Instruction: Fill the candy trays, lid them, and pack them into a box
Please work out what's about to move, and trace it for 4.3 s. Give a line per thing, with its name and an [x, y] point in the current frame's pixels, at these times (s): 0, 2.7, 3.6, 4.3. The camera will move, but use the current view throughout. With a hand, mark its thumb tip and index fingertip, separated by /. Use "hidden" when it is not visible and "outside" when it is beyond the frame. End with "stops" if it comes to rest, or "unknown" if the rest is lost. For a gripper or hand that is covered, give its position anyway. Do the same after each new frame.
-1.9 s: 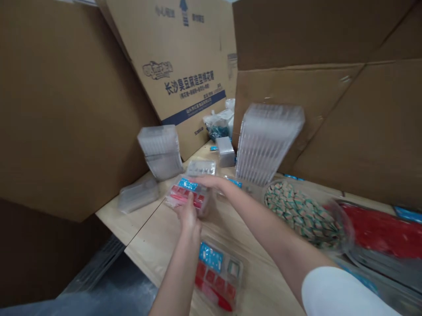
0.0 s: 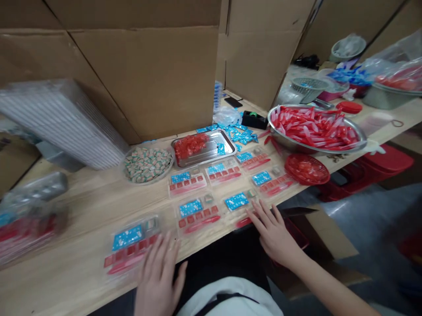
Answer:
clear plastic candy insert strip: hidden outside [194, 204] [205, 203]
left hand: [180, 258]/[180, 237] outside [195, 209]/[188, 207] [196, 207]/[193, 206]
right hand: [262, 230]/[245, 209] [146, 192]/[146, 192] [219, 195]/[214, 189] [212, 194]/[210, 197]

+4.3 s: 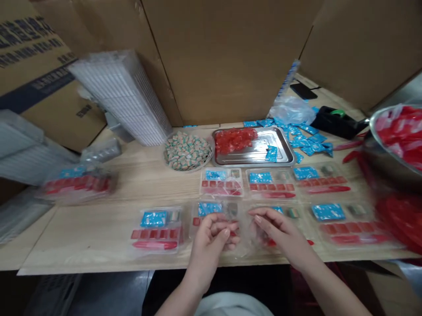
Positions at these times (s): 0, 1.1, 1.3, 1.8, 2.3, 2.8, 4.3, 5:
small red candy: hidden hidden hidden hidden hidden [236, 155] [211, 211] [215, 213]
left hand: [232, 226]/[225, 218] [235, 243]/[234, 222] [232, 240]/[232, 223] [223, 240]/[229, 231] [222, 237]/[228, 235] [222, 237]/[228, 238] [214, 217]/[211, 203] [217, 220]/[214, 204]
right hand: [255, 217]/[248, 216] [238, 155]/[238, 149] [234, 139]/[232, 138] [254, 141]/[249, 138] [245, 149]/[243, 150] [242, 154]/[240, 154] [222, 222]/[214, 221] [224, 223]/[214, 219]

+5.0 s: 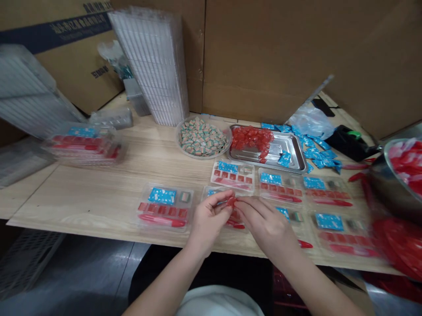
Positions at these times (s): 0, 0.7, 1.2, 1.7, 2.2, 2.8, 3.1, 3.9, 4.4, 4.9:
small red candy: [232, 201] [252, 212] [297, 215] hidden hidden hidden hidden hidden hidden hidden
left hand: [234, 208]/[232, 193] [255, 210]/[253, 206] [259, 219]/[259, 219] [232, 224]/[238, 221] [231, 223]/[235, 222] [229, 223]/[232, 226] [229, 223]/[232, 226] [247, 197]/[240, 191] [247, 209]/[244, 199] [235, 213]/[233, 206]
right hand: [241, 212]/[231, 207] [260, 218]/[252, 203] [314, 217]/[309, 212] [359, 204]/[353, 199] [257, 177]/[253, 182] [253, 192]/[248, 193] [259, 186]/[252, 184] [253, 201]/[250, 193] [255, 207]/[248, 193] [247, 199]/[243, 196]

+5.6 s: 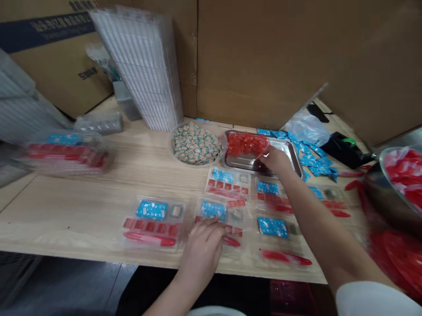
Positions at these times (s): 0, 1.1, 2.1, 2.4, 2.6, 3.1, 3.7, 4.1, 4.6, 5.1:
small red candy: hidden [240, 160] [238, 228] [239, 231] [239, 231] [265, 246] [264, 249] [260, 245] [330, 237] hidden
left hand: [218, 237]/[228, 238] [219, 238]/[229, 236] [236, 226]/[239, 208] [237, 229]/[237, 205] [237, 229]/[238, 206] [262, 242]/[256, 212] [263, 244]/[251, 215] [262, 239]/[250, 216] [278, 266]/[276, 240] [292, 270]/[296, 259]
right hand: [261, 156]/[264, 153] [242, 161]/[240, 162] [249, 222]/[242, 222] [246, 226]/[240, 228] [249, 227]/[242, 225] [274, 245]/[265, 242] [268, 245]/[265, 248] [267, 240]/[263, 244] [332, 245]/[329, 235] [366, 220]/[361, 212]

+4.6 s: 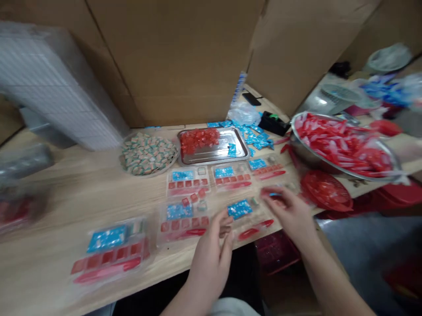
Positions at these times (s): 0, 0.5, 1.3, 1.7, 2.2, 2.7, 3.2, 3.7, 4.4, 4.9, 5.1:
clear plastic candy insert strip: [192, 198] [192, 198] [192, 198] [192, 198] [192, 198] [192, 198] [192, 198] [192, 198] [165, 220] [223, 202] [246, 213]
small red candy: hidden hidden hidden [199, 134] [179, 189] [185, 209] [180, 205] [178, 206] hidden hidden hidden
left hand: [232, 233]/[229, 213] [251, 231]/[253, 221] [193, 232]/[192, 220] [186, 233]/[190, 222] [175, 193]/[178, 184] [185, 209]/[182, 211] [183, 236]/[187, 230] [181, 236]/[188, 233] [183, 235]/[187, 231] [187, 228]/[191, 228] [228, 193]/[229, 195]
right hand: [266, 198]/[265, 192] [287, 171]/[285, 165] [199, 135]/[197, 135] [198, 131]/[196, 132] [179, 184]/[184, 186] [192, 209]/[187, 203] [182, 204]/[180, 204] [183, 190]/[183, 190] [169, 216]/[169, 218] [244, 208]/[233, 194] [275, 210]/[269, 198]

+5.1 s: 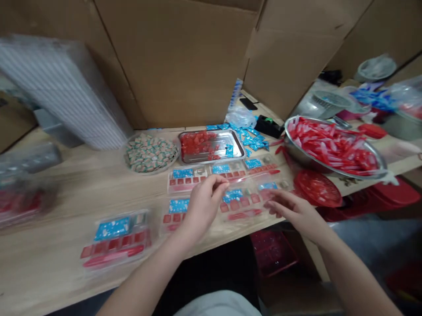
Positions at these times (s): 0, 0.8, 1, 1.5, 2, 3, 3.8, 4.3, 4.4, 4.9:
candy tray with clear lid: [240, 205] [240, 210] [244, 223] [248, 234] [198, 215] [181, 183] [224, 170] [218, 187] [220, 190] [205, 193]
filled candy tray: [183, 215] [183, 215] [183, 215] [183, 215] [198, 228] hidden hidden hidden hidden hidden
filled candy tray: [276, 193] [276, 193] [276, 193] [276, 193] [276, 193] [276, 193] [276, 193] [276, 193] [276, 193] [250, 194]
clear plastic candy insert strip: [240, 203] [245, 212] [248, 224] [247, 239] [199, 218] [186, 182] [234, 169] [230, 186] [231, 187] [214, 189]
left hand: [224, 186]/[226, 187] [242, 238]/[249, 223] [239, 250]/[249, 240] [200, 245]/[191, 221] [182, 216]/[167, 204] [172, 177]/[168, 176] [224, 164]/[222, 164] [217, 181]/[211, 178] [216, 183]/[209, 179] [199, 187]/[197, 186]
right hand: [267, 201]/[262, 193] [278, 222]/[276, 225] [275, 227]/[268, 234] [268, 235]/[263, 234] [219, 206]/[217, 203] [196, 181]/[203, 168] [243, 161]/[243, 160] [248, 175]/[243, 170] [258, 181]/[252, 173] [254, 205]/[257, 192]

